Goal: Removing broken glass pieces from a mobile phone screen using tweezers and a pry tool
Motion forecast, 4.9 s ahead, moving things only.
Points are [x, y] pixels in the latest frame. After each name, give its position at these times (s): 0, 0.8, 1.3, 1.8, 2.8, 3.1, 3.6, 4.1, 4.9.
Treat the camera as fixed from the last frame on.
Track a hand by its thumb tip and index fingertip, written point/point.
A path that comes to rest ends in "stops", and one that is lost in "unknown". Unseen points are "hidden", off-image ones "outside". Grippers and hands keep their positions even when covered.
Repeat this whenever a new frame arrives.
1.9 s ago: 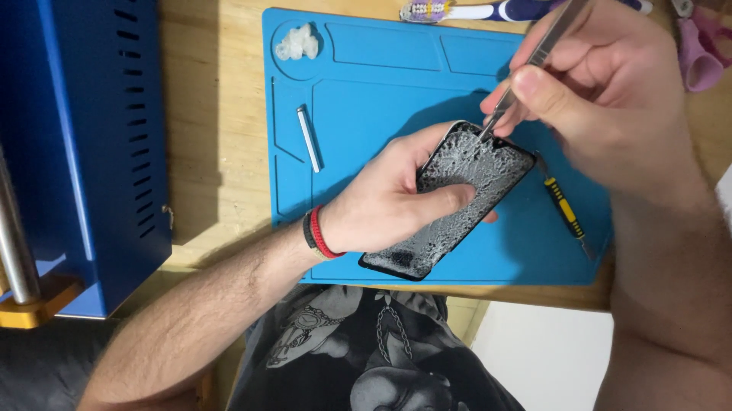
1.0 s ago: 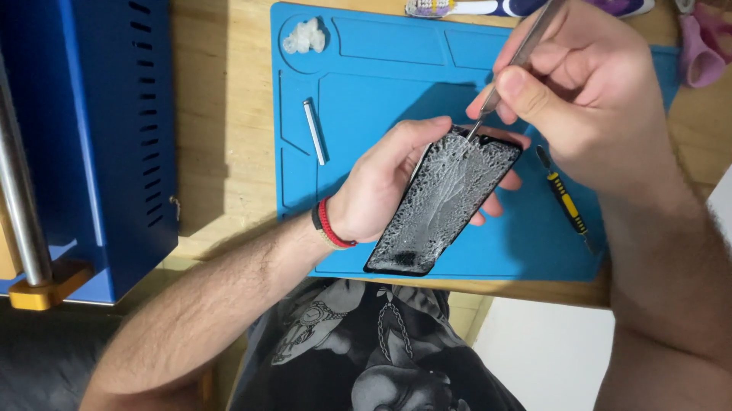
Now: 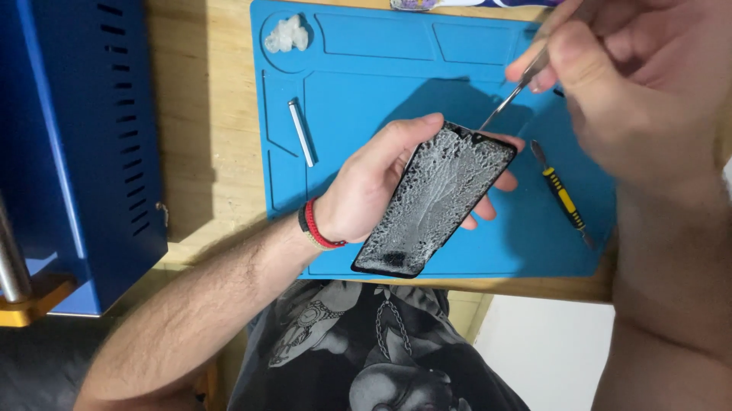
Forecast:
steel scalpel: [547, 55] [518, 52] [534, 55] [511, 56] [519, 59] [524, 58] [533, 60] [531, 64] [540, 64]
left hand: [435, 119]/[515, 147] [431, 113]/[512, 146] [452, 137]/[489, 162] [448, 129]/[435, 162] [444, 127]/[437, 159] [442, 126]/[447, 152] [442, 120]/[463, 139] [440, 126]/[406, 149] [432, 122]/[459, 141]
right hand: [551, 25]/[533, 78] [500, 67]/[507, 86] [497, 80]/[509, 78] [486, 80]/[489, 76] [491, 78]/[502, 115] [497, 77]/[512, 106] [501, 84]/[516, 105] [500, 88]/[506, 122] [507, 87]/[505, 88]

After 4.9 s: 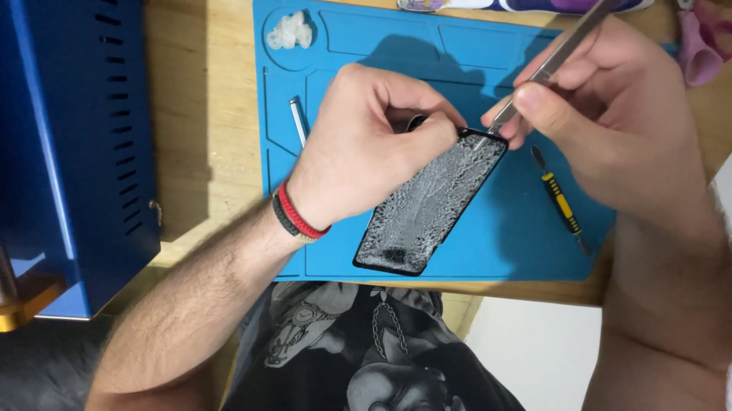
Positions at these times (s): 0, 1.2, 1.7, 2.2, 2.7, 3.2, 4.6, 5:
smartphone with shattered screen: [430, 199] [430, 218] [414, 213] [408, 204] [406, 203] [405, 203] [414, 193] [413, 192]
steel scalpel: [550, 66] [535, 74] [461, 50] [441, 35] [441, 45] [457, 44] [547, 97] [548, 117]
left hand: [441, 122]/[467, 142] [463, 139]/[450, 169] [433, 139]/[413, 156] [421, 120]/[421, 136] [406, 124]/[387, 151] [401, 120]/[372, 146] [410, 122]/[426, 120] [409, 122]/[424, 122]
right hand: [516, 88]/[513, 90] [501, 100]/[512, 100] [444, 83]/[441, 71] [431, 67]/[437, 60] [438, 64]/[445, 75] [449, 63]/[448, 62] [511, 115]/[509, 114] [512, 136]/[516, 137]

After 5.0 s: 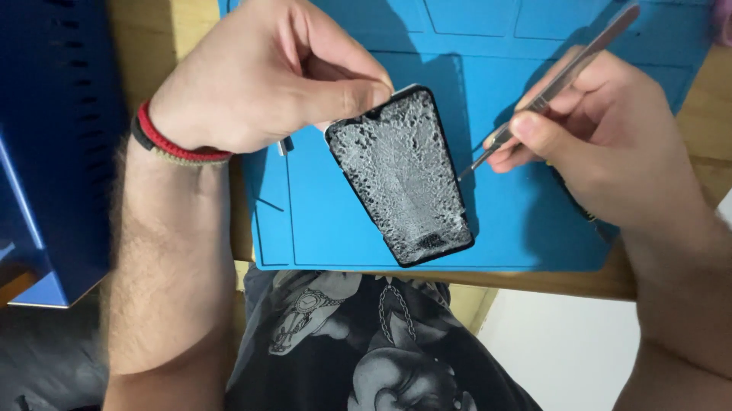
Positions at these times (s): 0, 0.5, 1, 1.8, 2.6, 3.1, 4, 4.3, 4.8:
smartphone with shattered screen: [400, 178] [405, 183] [407, 183] [401, 186] [407, 188] [404, 191] [411, 192] [418, 197] [422, 203]
steel scalpel: [551, 90] [468, 38] stops
clear glass shard with black border: hidden hidden [405, 140] [406, 144] [413, 148] [408, 162] [647, 48] [610, 14] [396, 27]
left hand: [393, 103]/[410, 102] [398, 100]/[409, 112] [399, 98]/[405, 117] [393, 100]/[337, 119] [413, 86]/[408, 125] [403, 120]/[361, 137] [413, 137]/[419, 142] [419, 140]/[420, 149] [407, 149]/[427, 141]
right hand: [514, 113]/[518, 114] [503, 54]/[505, 31] [425, 85]/[430, 87] [439, 94]/[442, 92] [454, 98]/[456, 95] [445, 105]/[454, 107] [723, 56]/[704, 28] outside [436, 24]/[429, 45]

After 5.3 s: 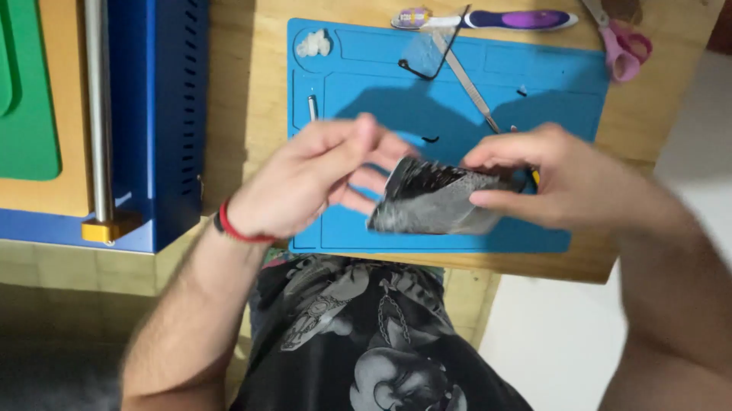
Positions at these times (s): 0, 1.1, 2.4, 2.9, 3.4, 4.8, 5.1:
smartphone with shattered screen: [444, 199] [379, 125] [359, 127] [366, 128] [363, 129] [457, 214] [445, 242]
steel scalpel: [464, 80] [509, 62] [434, 244] [440, 250] [433, 253] [611, 145] [471, 158]
left hand: [382, 147]/[423, 166] [324, 114]/[426, 115] [325, 146]/[426, 110] [318, 148]/[415, 116] [309, 134]/[406, 98] [285, 257]/[370, 207] [332, 214]/[440, 215]
right hand: [473, 200]/[460, 175] [513, 92]/[522, 100] [433, 281]/[437, 290] [451, 285]/[444, 269] [446, 293]/[438, 274] [546, 221]/[524, 182] [460, 213]/[494, 211]

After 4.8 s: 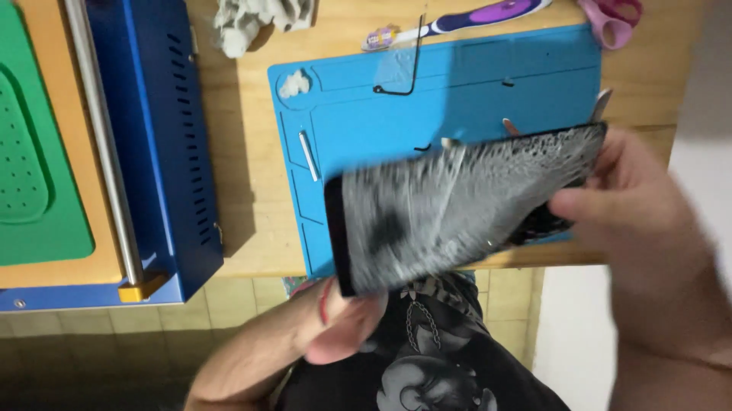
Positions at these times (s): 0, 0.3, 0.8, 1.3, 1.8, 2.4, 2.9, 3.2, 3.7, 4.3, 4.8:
smartphone with shattered screen: [460, 209] [452, 239] [428, 204] [420, 192] [418, 194] [418, 198] [408, 193] stops
steel scalpel: [599, 112] [461, 151] [598, 84] [516, 96] [507, 95] [509, 97] [504, 98] [503, 103] [495, 110] [495, 110] [494, 117]
left hand: [302, 277]/[375, 216] [332, 230]/[444, 212] [371, 170]/[439, 125] [375, 162]/[439, 122] [372, 168]/[449, 133] [394, 199]/[454, 156] [373, 181]/[448, 171] [375, 180]/[450, 173] [374, 182]/[446, 177] [375, 183]/[450, 176] [369, 180]/[442, 170]
right hand: [549, 200]/[522, 164] [464, 207]/[499, 198] [634, 22]/[593, 25] [539, 65]/[514, 85] [523, 70]/[504, 91] [529, 70]/[509, 91] [526, 71]/[507, 93] [521, 78]/[503, 100] [511, 90]/[494, 110] [507, 87]/[491, 109] [510, 99]/[491, 118]

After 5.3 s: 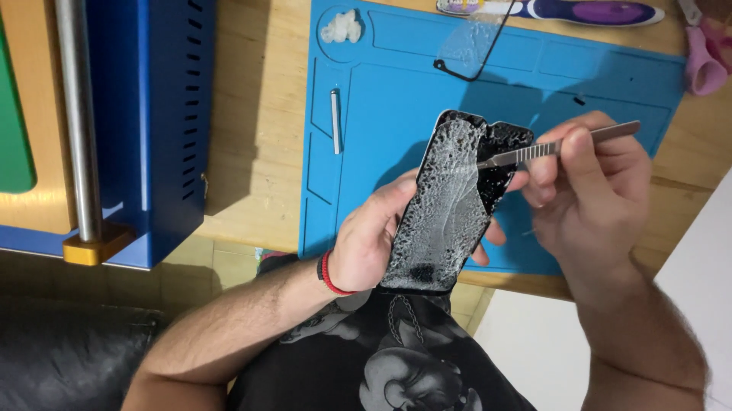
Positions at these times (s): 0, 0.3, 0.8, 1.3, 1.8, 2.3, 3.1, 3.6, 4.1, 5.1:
smartphone with shattered screen: [454, 202] [455, 202] [453, 196] [461, 205] [489, 223] [486, 221] [491, 219] [487, 225] [466, 218] [454, 208]
steel scalpel: [557, 147] [554, 147] [558, 144] [578, 154] [608, 152] [614, 162] [609, 143] [660, 161] [558, 174] [522, 159]
left hand: [413, 183]/[478, 195] [415, 179]/[485, 192] [412, 172]/[489, 181] [422, 200]/[497, 186] [479, 239]/[503, 220] [482, 229]/[500, 206] [486, 229]/[503, 226] [491, 252]/[510, 215] [472, 253]/[493, 219] [465, 249]/[477, 206]
right hand: [578, 131]/[550, 148] [573, 132]/[546, 153] [572, 136]/[548, 149] [595, 148]/[564, 152] [632, 129]/[591, 150] [633, 147]/[595, 151] [652, 112]/[619, 125] [610, 188]/[620, 163] [484, 179]/[508, 170] [483, 161]/[445, 174]

